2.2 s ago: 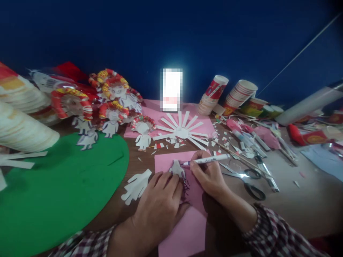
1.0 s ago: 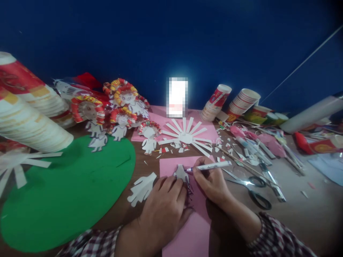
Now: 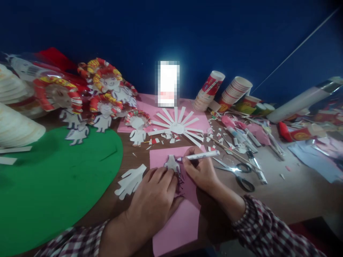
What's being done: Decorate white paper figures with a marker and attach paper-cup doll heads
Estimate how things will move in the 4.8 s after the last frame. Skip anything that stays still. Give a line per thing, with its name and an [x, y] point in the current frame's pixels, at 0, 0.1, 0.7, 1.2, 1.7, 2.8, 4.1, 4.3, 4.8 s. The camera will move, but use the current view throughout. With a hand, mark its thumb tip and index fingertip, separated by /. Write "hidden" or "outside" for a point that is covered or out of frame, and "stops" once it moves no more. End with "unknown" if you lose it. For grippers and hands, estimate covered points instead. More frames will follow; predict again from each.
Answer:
white acrylic marker with purple tip: [199, 156] [199, 156] [198, 156] [198, 157] [197, 157] [196, 159] [192, 157] stops
right hand: [184, 159]/[186, 160] [184, 159]/[185, 160] [183, 159]/[185, 160] [183, 160]/[184, 161] [183, 160]/[184, 162] [181, 164]/[183, 164] [178, 161]/[177, 159] stops

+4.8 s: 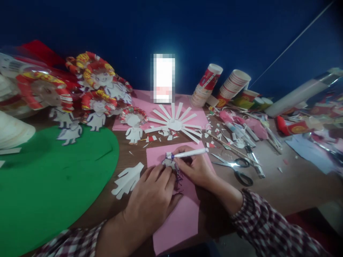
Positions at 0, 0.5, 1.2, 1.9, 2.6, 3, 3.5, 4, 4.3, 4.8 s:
white acrylic marker with purple tip: [189, 153] [190, 153] [191, 153] [191, 152] [197, 149] [195, 150] [209, 141] [206, 141] [206, 141] [208, 142]
left hand: [178, 191]/[175, 174] [178, 191]/[175, 174] [179, 190]/[175, 174] [178, 191]/[175, 174] [179, 189]/[176, 174] [179, 190]/[176, 175] [165, 167]/[162, 160] [165, 169]/[162, 164] [169, 170]/[163, 163] [160, 165]/[161, 153]
right hand: [176, 158]/[174, 156] [177, 159]/[175, 157] [177, 161]/[177, 158] [179, 160]/[180, 159] [181, 153]/[180, 153] [180, 153]/[180, 155] [190, 143]/[188, 143] [191, 144]/[187, 146] [191, 145]/[187, 146] [194, 145]/[190, 145]

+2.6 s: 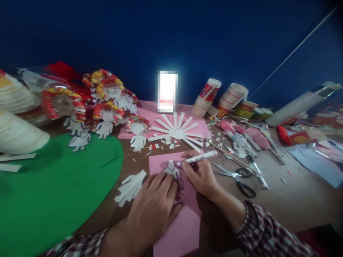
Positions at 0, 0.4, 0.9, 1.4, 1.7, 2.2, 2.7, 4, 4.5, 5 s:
white acrylic marker with purple tip: [198, 158] [196, 159] [210, 151] [206, 150] [206, 151] [209, 151] [208, 151] [202, 157] stops
white paper figure with purple outline: [172, 171] [171, 171] [174, 177] [174, 177] [175, 176] [168, 171] [134, 149] stops
plain white paper figure: [131, 188] [131, 188] [131, 188] [131, 188] [131, 188] [131, 188] [131, 188] [170, 174] [173, 174] [172, 171]
left hand: [180, 198]/[178, 183] [180, 199]/[177, 184] [167, 176]/[164, 168] [167, 177]/[164, 172] [170, 178]/[165, 171] [162, 173]/[163, 162] unknown
right hand: [183, 162]/[182, 161] [181, 162]/[182, 163] [191, 152]/[189, 152] [192, 153]/[189, 154] [192, 154]/[188, 154] [195, 154]/[191, 154] [194, 153]/[190, 154] [191, 156]/[185, 149] stops

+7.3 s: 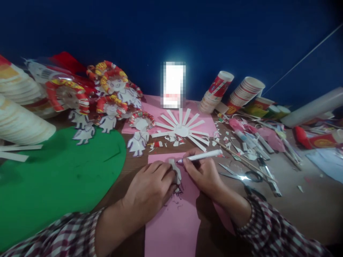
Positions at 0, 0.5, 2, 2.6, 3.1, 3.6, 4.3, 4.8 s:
white acrylic marker with purple tip: [200, 156] [197, 164] [181, 176] [171, 153] [178, 183] [199, 187] [199, 181] [208, 158]
white paper figure with purple outline: [137, 144] [137, 144] [120, 162] [94, 188] [109, 216] [173, 186] [174, 179] [175, 184]
plain white paper figure: [175, 171] [175, 171] [173, 179] [157, 161] [137, 164] stops
left hand: [175, 183]/[174, 177] [177, 183]/[175, 176] [109, 158]/[113, 142] [80, 184]/[90, 161] [98, 209]/[109, 179] [164, 180]/[167, 167] [179, 203]/[185, 200] [164, 194]/[175, 192]
right hand: [184, 159]/[184, 161] [190, 154]/[185, 142] [173, 180]/[167, 161] [158, 158]/[161, 137] [168, 175]/[162, 164] [189, 183]/[183, 173] [190, 177]/[184, 168] [191, 162]/[189, 162]

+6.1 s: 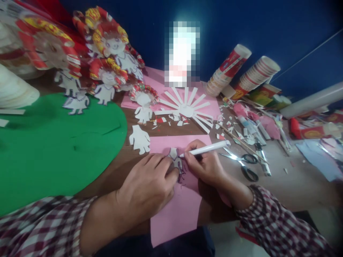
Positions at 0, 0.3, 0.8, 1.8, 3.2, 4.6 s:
white acrylic marker with purple tip: [205, 148] [203, 150] [206, 151] [204, 152] [214, 158] [200, 153]
right hand: [186, 154]/[187, 156] [185, 154]/[186, 157] [186, 155]/[187, 158] [185, 156]/[186, 160] [188, 156]/[187, 151] [181, 156]/[179, 154]

